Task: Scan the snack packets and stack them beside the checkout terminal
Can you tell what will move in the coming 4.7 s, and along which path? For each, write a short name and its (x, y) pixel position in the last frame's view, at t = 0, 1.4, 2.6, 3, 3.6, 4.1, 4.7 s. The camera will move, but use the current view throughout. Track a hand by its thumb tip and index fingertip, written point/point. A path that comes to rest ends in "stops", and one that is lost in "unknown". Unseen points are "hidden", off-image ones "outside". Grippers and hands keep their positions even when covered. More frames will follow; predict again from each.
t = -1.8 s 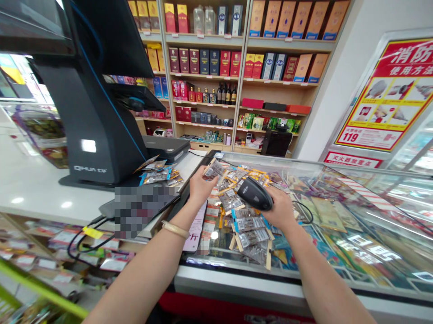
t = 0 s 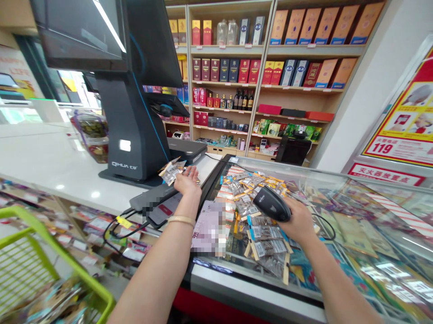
clear snack packet with tan ends: hidden (238, 179) (201, 175) (201, 175) (201, 175) hidden hidden
clear snack packet with orange ends: hidden hidden hidden (246, 184) (246, 185) (225, 168) (228, 172)
left hand: (182, 173)/(182, 169) (230, 175)/(225, 175) (228, 184)/(228, 179) (239, 196)/(241, 187) (240, 188)/(240, 188) (232, 181)/(228, 175) (231, 179)/(227, 176)

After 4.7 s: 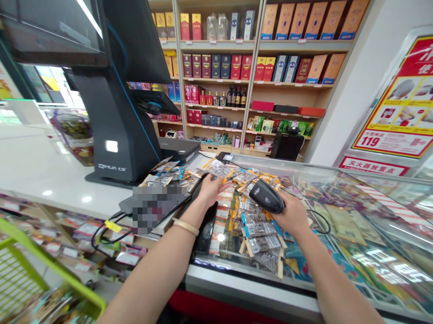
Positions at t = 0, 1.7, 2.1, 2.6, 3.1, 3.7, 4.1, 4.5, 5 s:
clear snack packet with orange ends: (221, 170) (192, 174) (192, 174) hidden hidden hidden hidden hidden hidden
clear snack packet with orange ends: hidden (226, 181) (229, 181) (189, 165) (188, 171) stops
left hand: (225, 177)/(220, 174) (216, 170)/(214, 175) (218, 170)/(217, 175) (193, 169)/(191, 170) (205, 174)/(204, 173) (244, 200)/(245, 190) (231, 185)/(230, 175) (233, 180)/(229, 173) (231, 178)/(223, 173)

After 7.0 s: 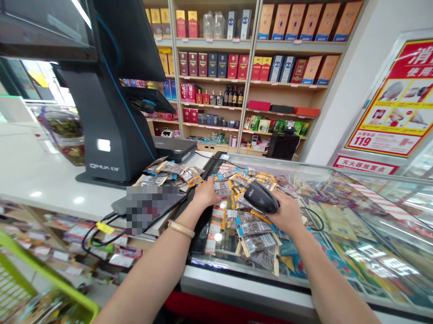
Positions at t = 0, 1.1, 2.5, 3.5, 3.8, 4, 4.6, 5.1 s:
clear snack packet with orange ends: (223, 189) (186, 161) (170, 168) (170, 168) (170, 168) hidden hidden hidden
clear snack packet with orange ends: hidden hidden (249, 200) (235, 182) (207, 160) (172, 156) (165, 163) (165, 163)
left hand: (219, 198)/(214, 184) (197, 165)/(177, 160) (241, 202)/(243, 196) (231, 187)/(227, 179) (202, 166)/(200, 162) (186, 164)/(177, 157) (237, 207)/(234, 199) (235, 202)/(232, 192)

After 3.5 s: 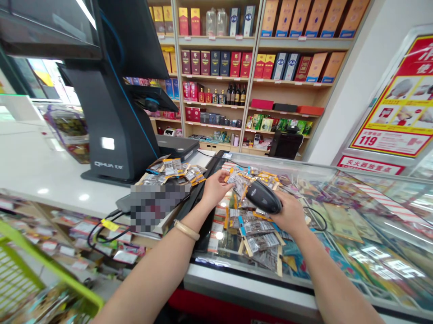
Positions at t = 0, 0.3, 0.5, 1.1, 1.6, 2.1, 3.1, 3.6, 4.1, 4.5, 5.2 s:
clear snack packet with orange ends: (237, 181) (210, 159) (175, 154) (168, 161) (168, 161) (168, 161) hidden hidden hidden hidden hidden
clear snack packet with orange ends: hidden hidden hidden (245, 200) (242, 196) (234, 177) (192, 165) (170, 159) (170, 159) (170, 159) hidden
clear snack packet with orange ends: hidden hidden hidden hidden hidden hidden hidden (241, 190) (238, 192) (234, 174) (193, 158)
left hand: (233, 186)/(229, 177) (204, 164)/(202, 161) (188, 163)/(180, 155) (240, 206)/(237, 198) (237, 201)/(234, 191) (224, 176)/(221, 172) unknown

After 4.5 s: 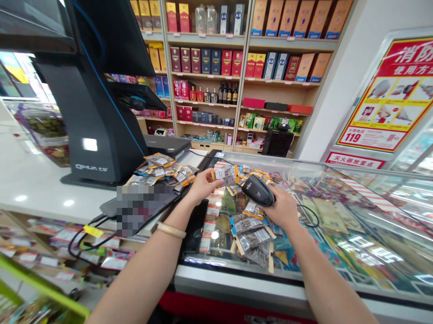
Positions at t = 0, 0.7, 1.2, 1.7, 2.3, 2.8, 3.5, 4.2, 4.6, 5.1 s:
clear snack packet with orange ends: (225, 173) (182, 158) (149, 176) (106, 199) (106, 199) (106, 199) (106, 199) hidden hidden hidden
clear snack packet with orange ends: (254, 210) (254, 210) (254, 210) (254, 210) (254, 209) (232, 182) (230, 179) (170, 183) (138, 185) (131, 191)
left hand: (226, 182)/(219, 179) (189, 162)/(183, 162) (166, 167)/(168, 165) (198, 164)/(197, 165) (252, 217)/(253, 208) (226, 184)/(226, 177) (223, 180)/(223, 172) unknown

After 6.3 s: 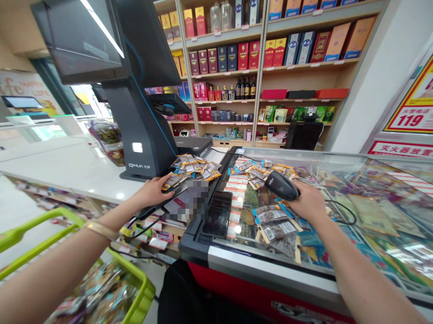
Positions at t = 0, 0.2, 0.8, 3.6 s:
clear snack packet with orange ends: (175, 181) (173, 186) (187, 181) hidden
flat dark gray keyboard: (159, 200) (159, 200) (159, 200) (131, 198)
left hand: (174, 191)/(170, 175) (172, 193)/(172, 179) (187, 187)/(190, 173) (144, 193)/(129, 196)

